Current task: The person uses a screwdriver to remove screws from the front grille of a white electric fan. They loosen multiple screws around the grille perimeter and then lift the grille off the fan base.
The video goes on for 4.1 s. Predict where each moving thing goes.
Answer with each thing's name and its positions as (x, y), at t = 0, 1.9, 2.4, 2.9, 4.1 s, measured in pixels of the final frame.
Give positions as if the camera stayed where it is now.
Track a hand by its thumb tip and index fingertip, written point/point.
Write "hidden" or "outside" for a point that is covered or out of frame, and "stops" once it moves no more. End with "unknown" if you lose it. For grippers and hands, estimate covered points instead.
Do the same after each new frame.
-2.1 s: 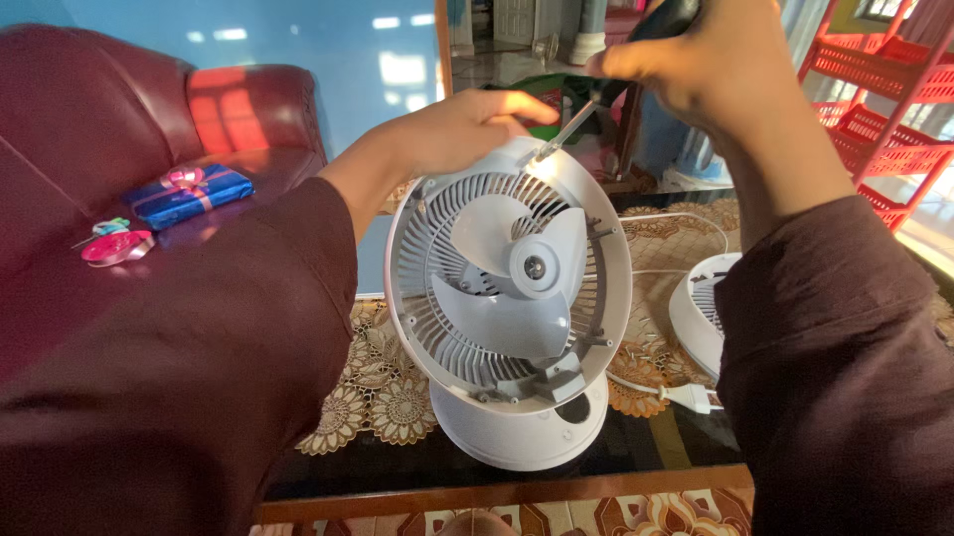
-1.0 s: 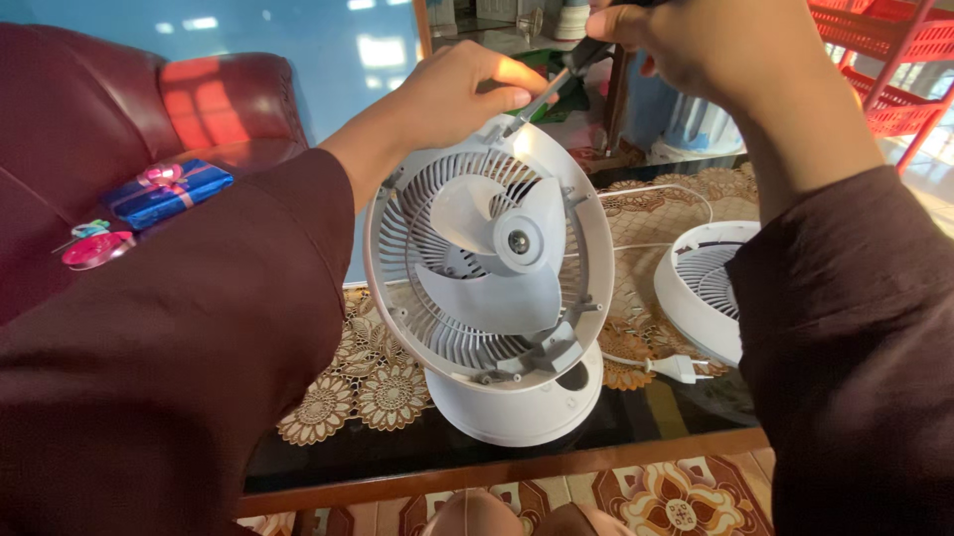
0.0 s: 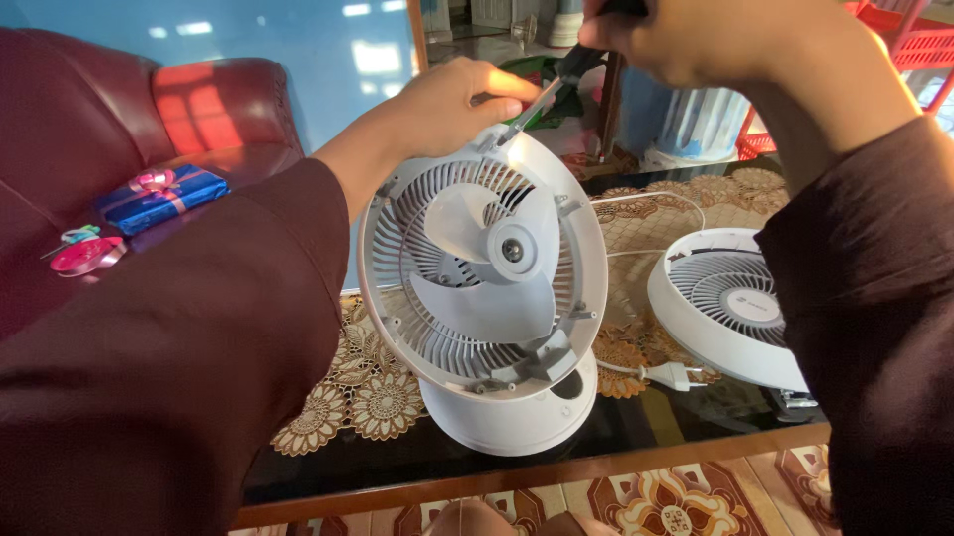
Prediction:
left hand: (519, 108)/(543, 98) (517, 118)/(522, 109) (517, 123)/(531, 119) (514, 127)/(518, 114) (510, 110)/(527, 105)

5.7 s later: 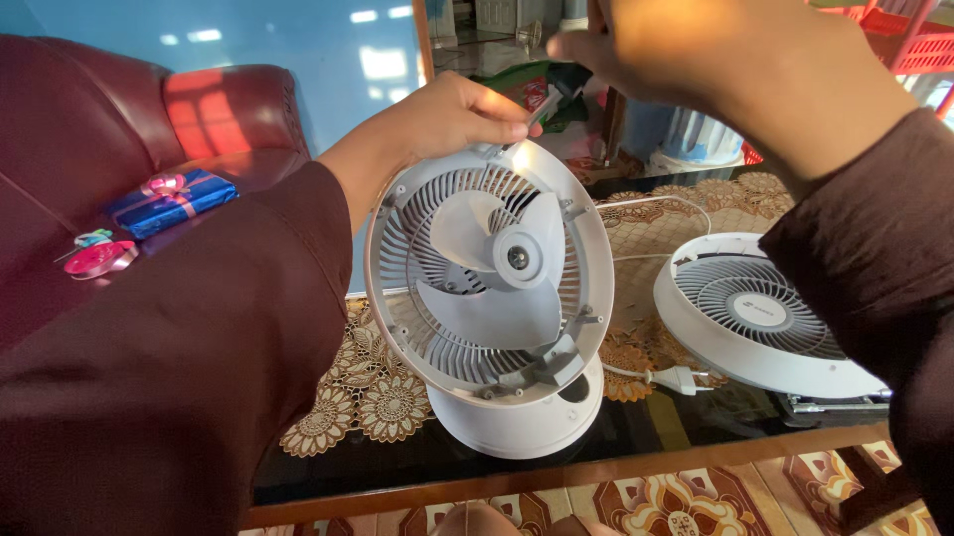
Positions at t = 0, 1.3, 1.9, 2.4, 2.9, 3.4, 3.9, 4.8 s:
black-handled screwdriver: (569, 80) hidden (545, 163) (444, 169) (408, 166) (382, 162) (348, 155) (369, 172)
left hand: (522, 134)/(533, 128) (458, 60)/(485, 69) (392, 168)/(405, 159) (364, 247)/(365, 232) (355, 242)/(358, 226) (354, 239)/(360, 224) (356, 239)/(359, 223) (386, 237)/(353, 178)

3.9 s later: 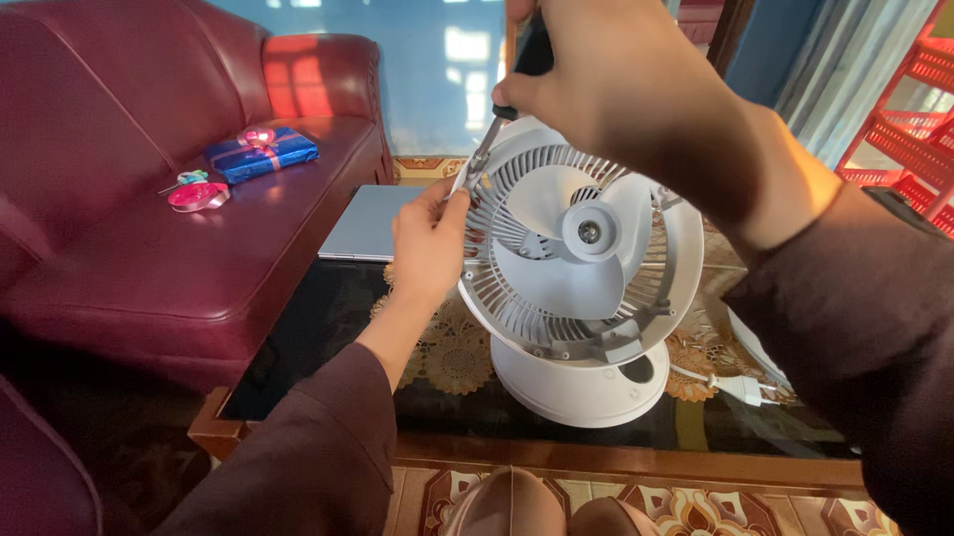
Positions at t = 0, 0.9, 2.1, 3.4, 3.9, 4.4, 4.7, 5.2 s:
black-handled screwdriver: (510, 98) (535, 113) (581, 118) (582, 128) (547, 120) (541, 117) (536, 115) (553, 102)
left hand: (461, 192)/(462, 180) (496, 191)/(477, 132) (492, 183)/(482, 131) (498, 179)/(488, 142) (508, 174)/(505, 132) (511, 181)/(499, 125) (504, 164)/(504, 140) (505, 160)/(501, 139)
right hand: (507, 92)/(515, 43) (517, 115)/(544, 76) (574, 102)/(628, 75) (578, 107)/(624, 88) (535, 112)/(560, 83) (561, 114)/(556, 92) (554, 115)/(529, 78) (550, 74)/(580, 46)

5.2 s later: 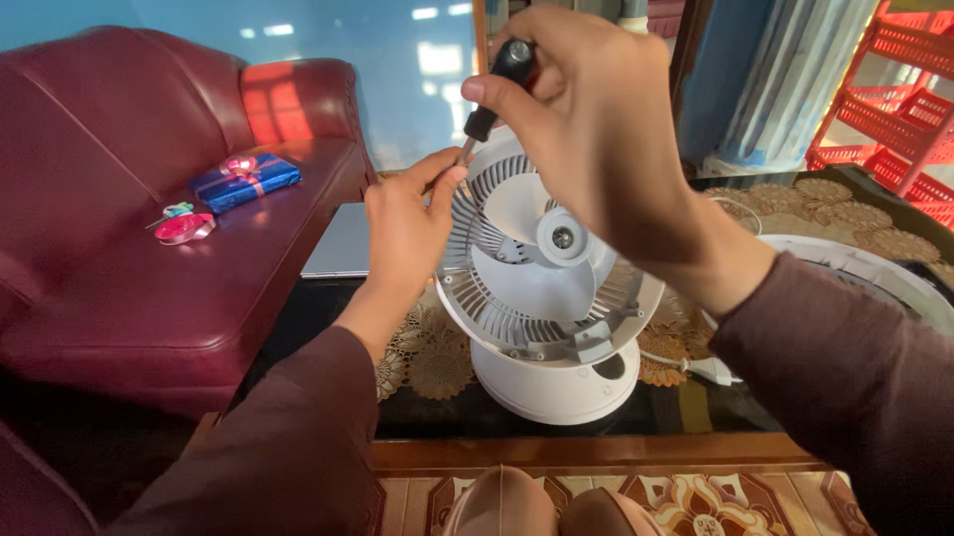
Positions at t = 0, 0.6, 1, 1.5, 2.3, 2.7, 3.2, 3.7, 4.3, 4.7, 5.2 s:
left hand: (462, 168)/(457, 149) (471, 180)/(451, 133) (465, 172)/(454, 141) (464, 164)/(460, 146) (428, 154)/(440, 133) (417, 154)/(443, 155) (435, 191)/(441, 158) (436, 194)/(437, 162) (435, 194)/(437, 167) (436, 197)/(437, 172) (436, 198)/(441, 176)
right hand: (480, 88)/(503, 61) (483, 83)/(479, 48) (497, 93)/(454, 41) (463, 85)/outside (496, 70)/(495, 31) (466, 68)/(486, 43) (491, 66)/(477, 34) (483, 58)/(482, 10) (481, 50)/(470, 20) (496, 61)/(492, 26) (497, 56)/outside

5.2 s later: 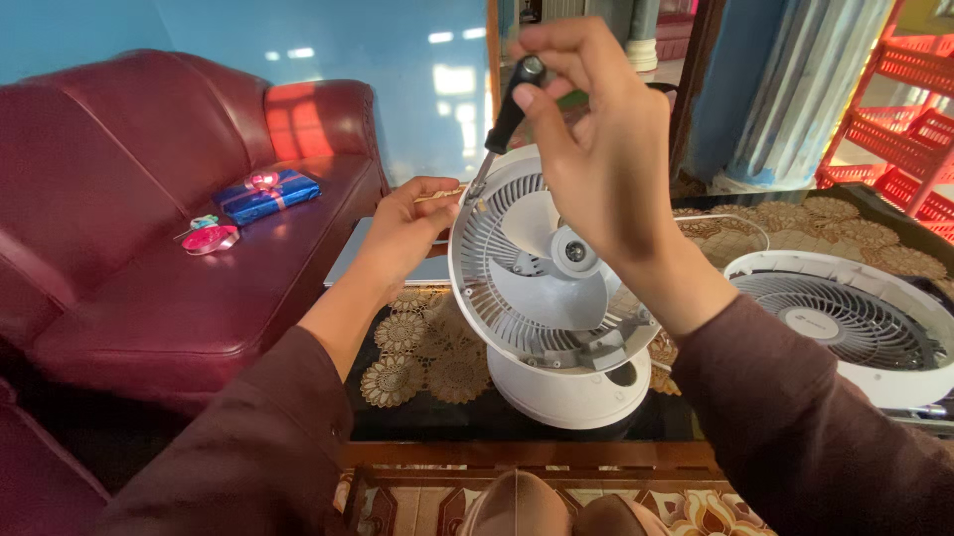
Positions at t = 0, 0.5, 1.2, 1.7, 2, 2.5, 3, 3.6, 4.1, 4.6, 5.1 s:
right hand: (516, 85)/(519, 32) (492, 82)/(513, 52) (500, 79)/(507, 57) (495, 86)/(522, 66) (526, 87)/(516, 61) (514, 90)/(531, 56) (522, 86)/(529, 60) (501, 96)/(521, 81) (512, 97)/(520, 61) (525, 101)/(523, 72) (521, 95)/(536, 72)

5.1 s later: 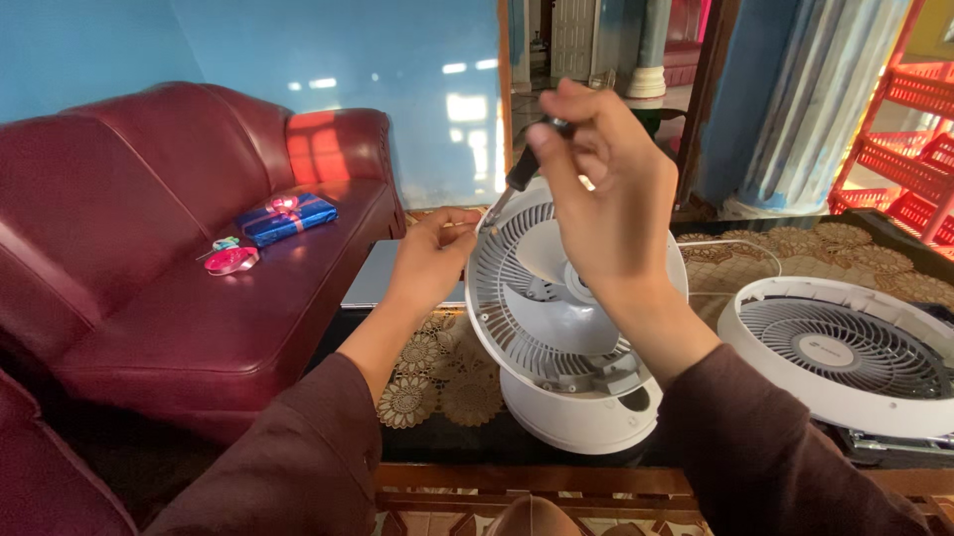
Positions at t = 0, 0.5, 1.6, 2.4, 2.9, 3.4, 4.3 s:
black-handled screwdriver: (523, 170) (527, 158) (532, 166) (552, 176) (622, 233) (576, 318) (561, 370)
left hand: (473, 236)/(478, 220) (474, 236)/(476, 219) (473, 235)/(477, 223) (473, 235)/(477, 223) (469, 259)/(467, 255) (471, 310)/(480, 308) (470, 310)/(479, 312)
right hand: (538, 136)/(552, 114) (553, 125)/(556, 74) (554, 134)/(545, 96) (570, 162)/(573, 124) (659, 215)/(673, 187) (606, 312)/(622, 273) (578, 388)/(594, 361)

